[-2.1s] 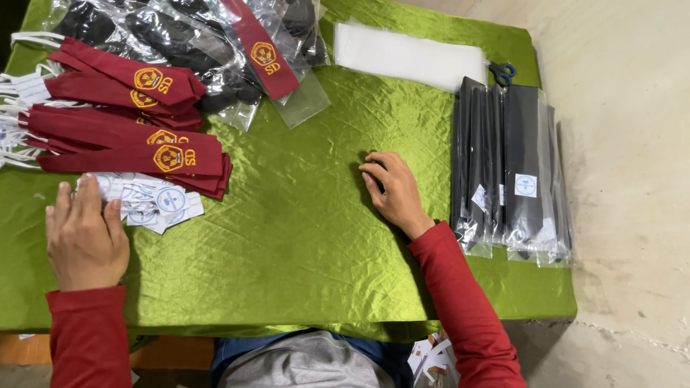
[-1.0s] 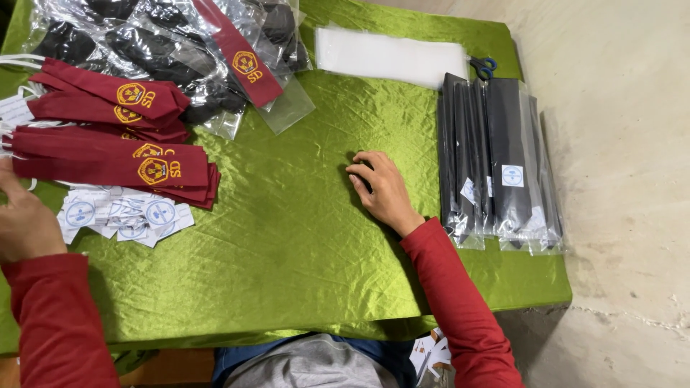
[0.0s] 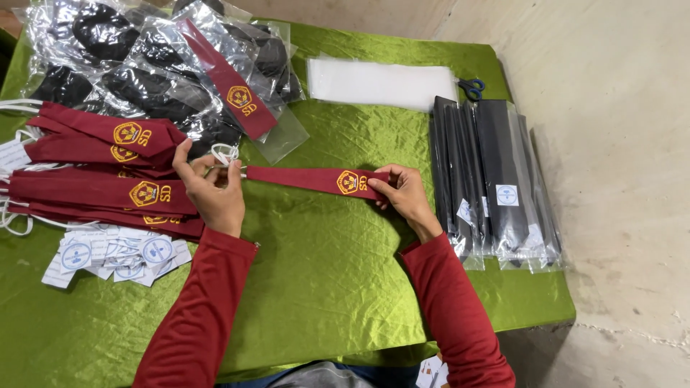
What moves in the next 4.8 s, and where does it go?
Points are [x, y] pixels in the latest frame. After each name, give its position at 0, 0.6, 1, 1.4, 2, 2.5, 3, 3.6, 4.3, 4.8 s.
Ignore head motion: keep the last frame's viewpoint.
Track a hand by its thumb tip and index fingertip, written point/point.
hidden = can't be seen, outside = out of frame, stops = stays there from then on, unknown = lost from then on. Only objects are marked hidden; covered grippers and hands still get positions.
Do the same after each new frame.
red school tie with yellow SD emblem and white elastic loop: [318, 180] [336, 173] [335, 182] [331, 179] [324, 184] [323, 187] [325, 187] [324, 184] [320, 180] [315, 179]
left hand: [229, 164]/[184, 143] [152, 166]/[96, 153] [169, 169]/[155, 142] [171, 165]/[163, 144] [306, 196]/[309, 188] [307, 200]/[311, 196] [311, 202]/[316, 195] [308, 199]/[311, 193] [308, 193]/[305, 188] [302, 195]/[298, 186]
right hand: [369, 181]/[371, 176] [387, 169]/[395, 155] [382, 175]/[389, 157] [385, 166]/[383, 156] [379, 173]/[378, 156] [376, 170]/[372, 165] [376, 173]/[370, 166] [372, 175]/[367, 166] [368, 172]/[363, 165] [362, 170]/[358, 163]

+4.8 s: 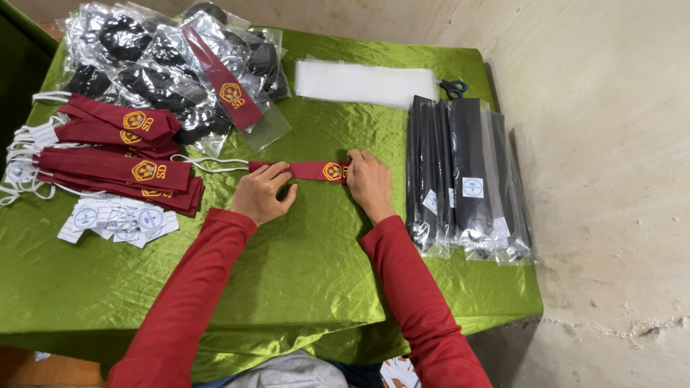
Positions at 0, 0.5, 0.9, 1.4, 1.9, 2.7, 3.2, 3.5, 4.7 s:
left hand: [292, 185]/[289, 177] [291, 185]/[289, 176] [291, 185]/[289, 176] [292, 185]/[290, 177] [292, 184]/[288, 177] [293, 183]/[289, 174] [292, 180]/[288, 174] [289, 173]/[287, 170] [301, 190]/[304, 163]
right hand: [353, 164]/[349, 157] [353, 162]/[349, 156] [352, 161]/[348, 156] [351, 162]/[347, 157] [350, 162]/[346, 156] [350, 159]/[348, 156] [349, 159]/[346, 155] [355, 153]/[350, 146] [302, 183]/[292, 161]

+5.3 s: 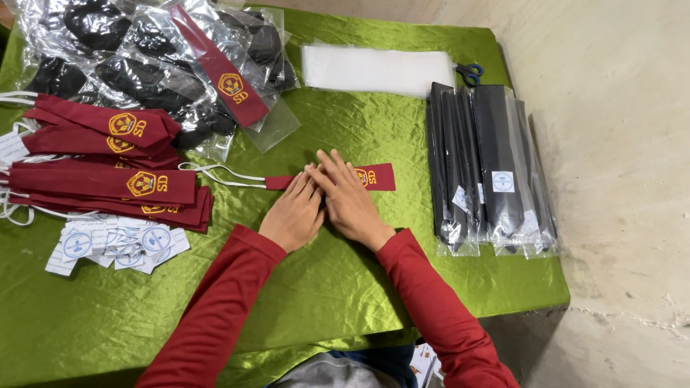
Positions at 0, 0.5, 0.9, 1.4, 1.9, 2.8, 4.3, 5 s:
red school tie with yellow SD emblem and white elastic loop: [331, 180] [321, 178] [341, 177] [349, 185] [324, 200] [329, 198] [334, 211] [332, 214]
left hand: [328, 210]/[325, 178] [279, 183]/[268, 160] [318, 172]/[301, 175] [318, 164]/[306, 128] [310, 166]/[339, 179] [327, 215]/[345, 206] [339, 228]/[338, 210] [329, 232]/[321, 210]
right hand: [329, 194]/[306, 169] [359, 172]/[370, 169] [336, 182]/[338, 145] [311, 165]/[311, 159] [336, 169]/[328, 150] [354, 139]/[349, 138] [339, 139]/[331, 141] [344, 156]/[349, 139]

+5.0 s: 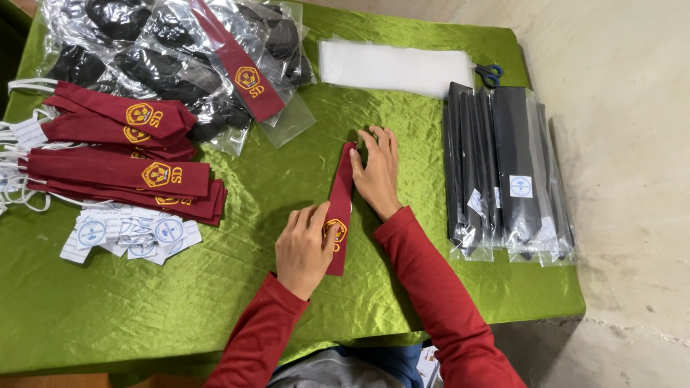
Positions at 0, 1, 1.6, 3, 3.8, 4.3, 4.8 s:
left hand: [336, 225]/[329, 203] [335, 272]/[334, 252] [343, 158]/[338, 151] [341, 152]/[344, 144] [344, 151]/[345, 147] [340, 152]/[342, 162] [352, 169]/[358, 179]
right hand: [353, 151]/[360, 133] [350, 159]/[358, 133] [349, 157]/[355, 157] [348, 144]/[347, 140] [349, 147]/[345, 148] [347, 146]/[345, 146] [352, 144]/[348, 143]

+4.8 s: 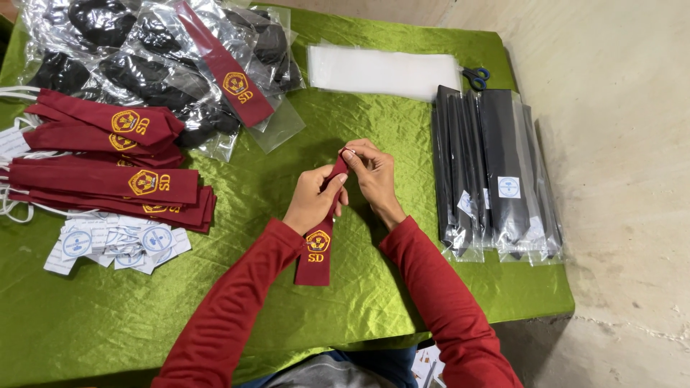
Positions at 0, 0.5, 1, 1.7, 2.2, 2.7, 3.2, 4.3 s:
left hand: [344, 176]/[350, 187] [337, 200]/[325, 217] [330, 203]/[315, 224] [336, 215]/[314, 227] [326, 222]/[311, 232] [340, 228]/[336, 197] [348, 299]/[332, 248] [338, 177]/[338, 173]
right hand: [344, 152]/[339, 151] [343, 151]/[340, 152] [342, 151]/[339, 152] [342, 150]/[341, 152] [337, 154]/[339, 157] [333, 157]/[334, 156] [330, 165]/[332, 159] [334, 153]/[333, 154]

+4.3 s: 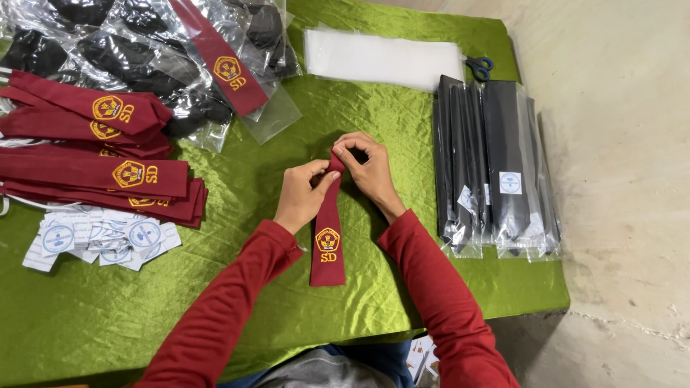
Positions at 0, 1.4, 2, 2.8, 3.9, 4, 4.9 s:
red school tie with yellow SD emblem and white elastic loop: [328, 216] [329, 217] [331, 213] [335, 211] [342, 206] [340, 207] [328, 199]
left hand: [337, 173]/[337, 168] [323, 223]/[314, 245] [328, 154]/[327, 151] [339, 161]/[342, 156] [340, 220]/[341, 214] [338, 221]/[339, 213] [320, 210]/[318, 194]
right hand: [334, 148]/[333, 148] [333, 144]/[333, 151] [341, 137]/[334, 132] [341, 138]/[334, 146] [346, 134]/[340, 146] [345, 134]/[339, 146] [333, 129]/[331, 131]

